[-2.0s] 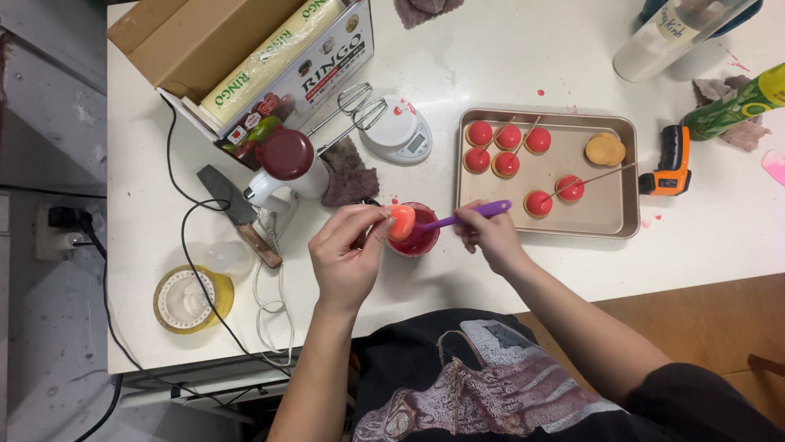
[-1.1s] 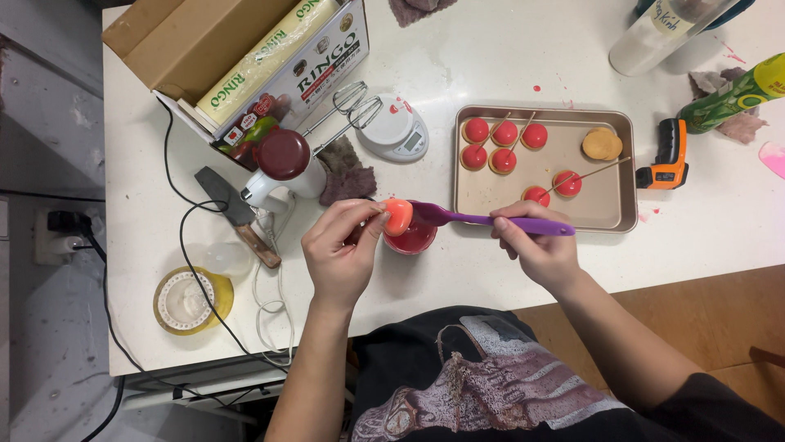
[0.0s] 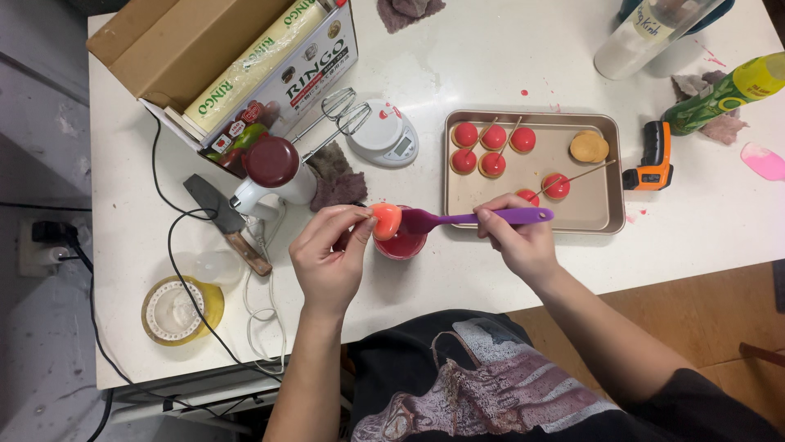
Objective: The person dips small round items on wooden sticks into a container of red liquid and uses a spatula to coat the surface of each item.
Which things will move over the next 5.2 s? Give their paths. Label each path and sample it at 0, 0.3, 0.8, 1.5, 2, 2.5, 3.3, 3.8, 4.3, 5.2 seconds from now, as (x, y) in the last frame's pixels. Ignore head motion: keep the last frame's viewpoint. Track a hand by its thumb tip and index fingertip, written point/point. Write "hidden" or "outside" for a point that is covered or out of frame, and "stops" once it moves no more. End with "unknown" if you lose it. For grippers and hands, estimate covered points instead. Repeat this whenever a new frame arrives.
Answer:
purple silicone spatula: (473, 219) (478, 223) (448, 228) (456, 214) (479, 209) (459, 233) (462, 264) (507, 269) (456, 242) (473, 249)
right hand: (485, 213)/(481, 217) (488, 225)/(484, 223) (452, 234)/(449, 228) (468, 203)/(465, 208) (496, 202)/(490, 204) (469, 247)/(468, 241) (474, 279)/(469, 271) (520, 284)/(516, 277) (486, 225)/(472, 237) (499, 253)/(488, 248)

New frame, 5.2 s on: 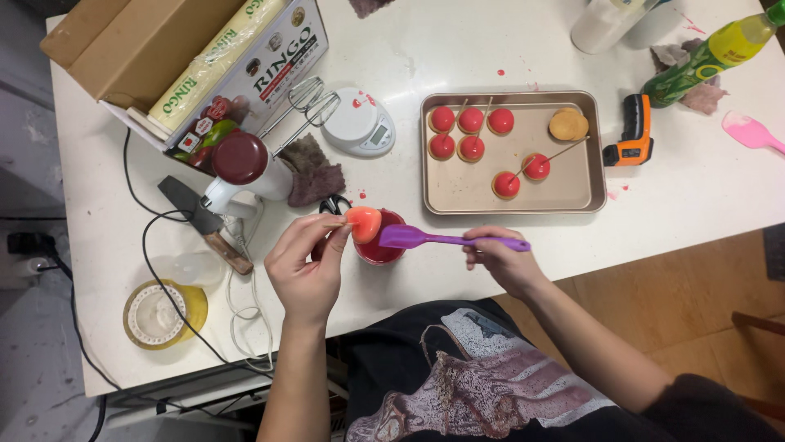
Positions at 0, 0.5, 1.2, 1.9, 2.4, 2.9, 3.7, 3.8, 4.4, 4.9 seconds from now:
purple silicone spatula: (454, 241) (492, 245) (643, 195) (646, 184) (625, 190) stops
red heart-shaped treat on a wooden stick: (364, 223) (369, 224) (377, 227) (387, 225) (383, 242) (378, 247) (361, 243) (355, 240) (347, 241) (354, 237)
left hand: (345, 225)/(339, 220) (350, 224)/(344, 221) (354, 225)/(348, 222) (376, 224)/(373, 218) (388, 237)/(386, 235) (375, 247)/(374, 241) (300, 281)/(295, 271) (304, 286)/(303, 281) (306, 279)/(314, 280) (308, 279)/(315, 280)
right hand: (481, 243)/(469, 239) (513, 252)/(502, 247) (706, 185)/(666, 197) (670, 184)/(669, 186) (513, 212)/(508, 205) (381, 248)/(373, 231) (380, 232)/(380, 227) (376, 228)/(375, 223) (367, 228)/(373, 225) (375, 232)/(378, 227)

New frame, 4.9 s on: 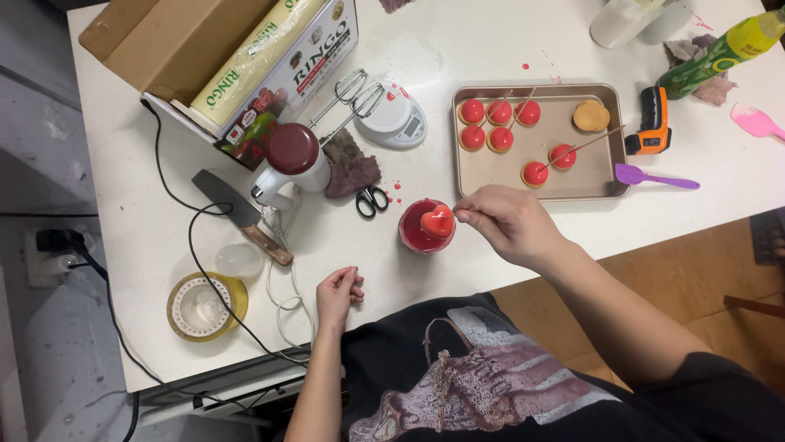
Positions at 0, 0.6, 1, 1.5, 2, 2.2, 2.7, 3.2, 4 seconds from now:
red heart-shaped treat on a wooden stick: (437, 221) (435, 222) (434, 223) (431, 223) (428, 220) (434, 219) (436, 216) (440, 216) (449, 206)

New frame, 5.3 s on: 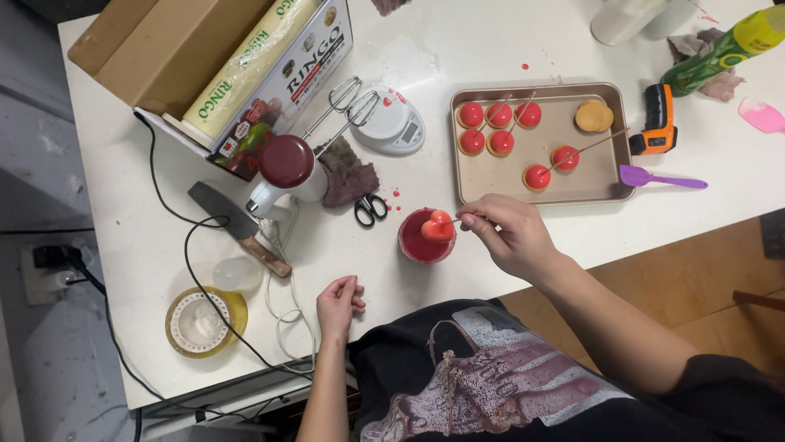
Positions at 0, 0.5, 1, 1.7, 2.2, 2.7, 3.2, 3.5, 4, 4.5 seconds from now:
red heart-shaped treat on a wooden stick: (438, 227) (430, 235) (440, 238) (461, 241) (470, 224) (430, 238) (424, 237) (427, 241) (432, 242) (432, 237)
right hand: (464, 220)/(461, 216) (458, 230)/(456, 225) (455, 236)/(456, 232) (474, 250)/(468, 239) (505, 218)/(505, 217) (450, 231)/(447, 227) (445, 237)/(441, 229) (443, 238)/(443, 229) (442, 236)/(447, 227) (449, 238)/(447, 228)

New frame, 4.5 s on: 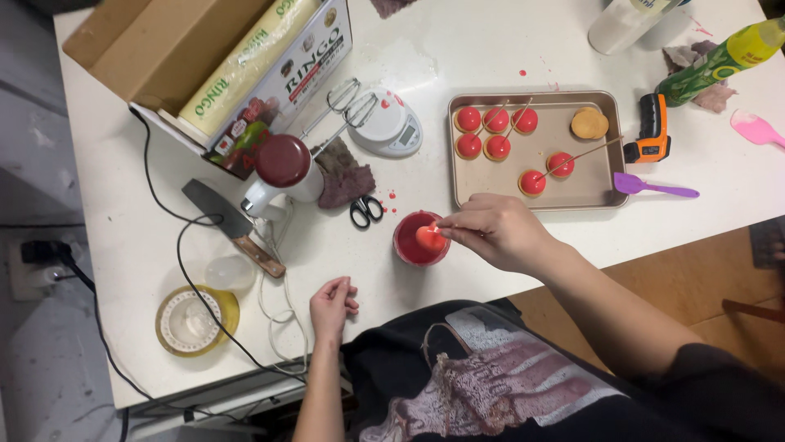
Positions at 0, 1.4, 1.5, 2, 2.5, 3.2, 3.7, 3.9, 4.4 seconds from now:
right hand: (446, 237)/(444, 228) (529, 156)/(509, 175) (533, 157)/(514, 173) (548, 159)/(526, 178) (455, 222)/(445, 224) (426, 229)/(426, 227) (459, 224)/(453, 220) (467, 230)/(459, 226) (506, 225)/(489, 225)

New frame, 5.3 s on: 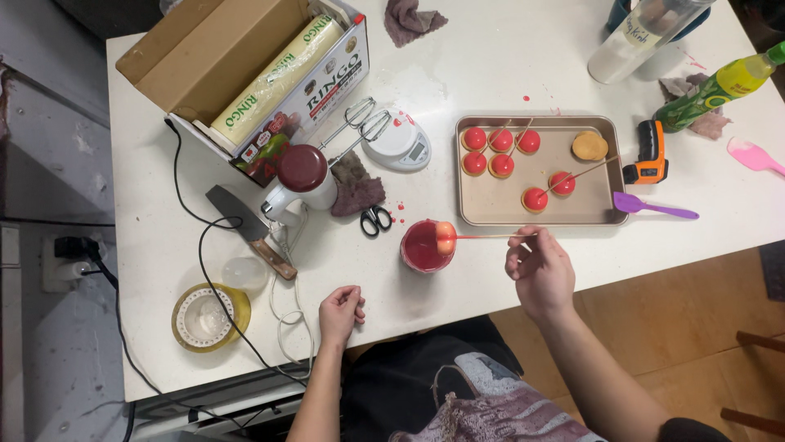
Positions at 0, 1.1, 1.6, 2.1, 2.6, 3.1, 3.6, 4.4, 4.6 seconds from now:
right hand: (547, 231)/(525, 235) (535, 228)/(514, 234) (513, 237)/(496, 234) (499, 243)/(486, 240) (503, 222)/(490, 219) (500, 228)/(481, 226) (490, 233)/(475, 229) (512, 216)/(499, 221) (508, 220)/(496, 223)

